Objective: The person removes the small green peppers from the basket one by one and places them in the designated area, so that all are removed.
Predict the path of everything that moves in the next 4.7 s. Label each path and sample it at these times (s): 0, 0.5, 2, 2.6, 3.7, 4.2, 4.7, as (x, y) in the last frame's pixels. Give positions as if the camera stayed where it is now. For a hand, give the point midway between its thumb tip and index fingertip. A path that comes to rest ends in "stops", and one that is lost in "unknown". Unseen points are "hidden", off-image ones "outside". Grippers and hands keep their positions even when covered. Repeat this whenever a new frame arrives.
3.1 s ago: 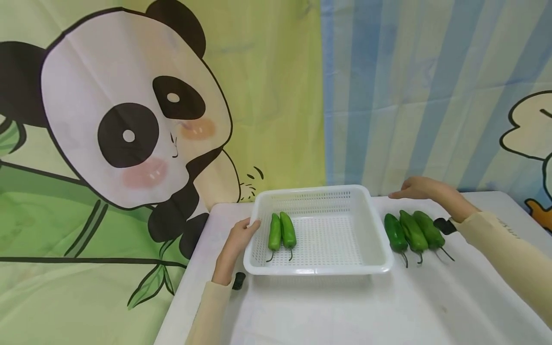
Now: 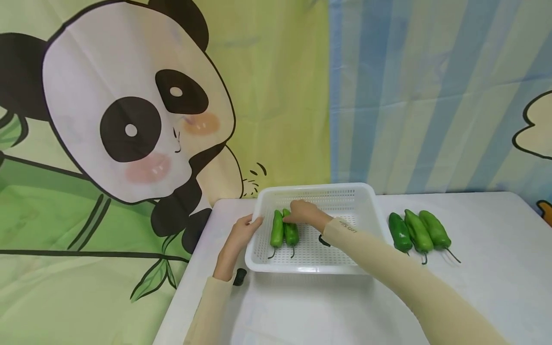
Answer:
small green pepper: (291, 228) (292, 229) (318, 226) (336, 216) (390, 212) (421, 217) (447, 219)
right hand: (287, 220) (288, 221) (313, 218) (330, 207) (383, 203) (413, 206) (441, 208)

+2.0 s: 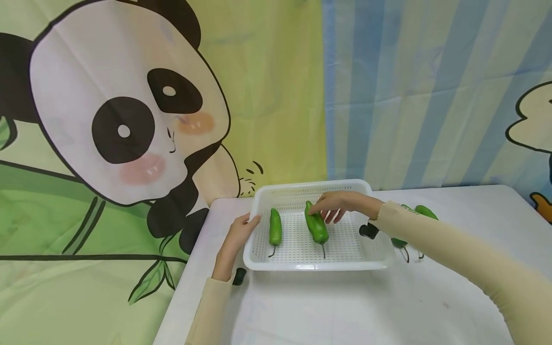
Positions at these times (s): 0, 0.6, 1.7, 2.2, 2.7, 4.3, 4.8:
small green pepper: (316, 223) (334, 214) (387, 209) (417, 212) (443, 214) (450, 222) (447, 221)
right hand: (310, 216) (327, 204) (379, 199) (409, 201) (437, 203) (443, 210) unknown

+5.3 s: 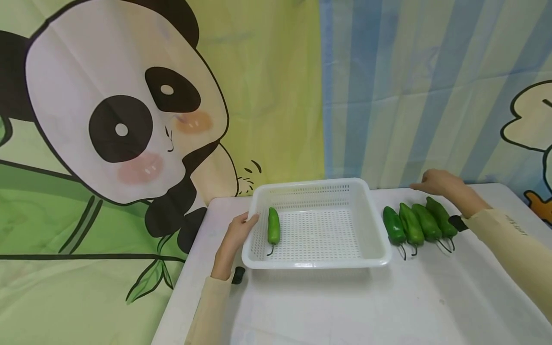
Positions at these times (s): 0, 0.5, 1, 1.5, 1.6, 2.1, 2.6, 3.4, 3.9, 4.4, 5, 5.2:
small green pepper: (273, 226) (273, 226) (273, 226) (273, 226) (273, 226) (273, 226) (273, 226) (274, 227) (275, 228) (283, 226) (305, 222) (310, 222)
right hand: (418, 186) (382, 183) (346, 191) (320, 217) (316, 220) (298, 232) (279, 228) (270, 217) (271, 219) (278, 217) (296, 211) (300, 209)

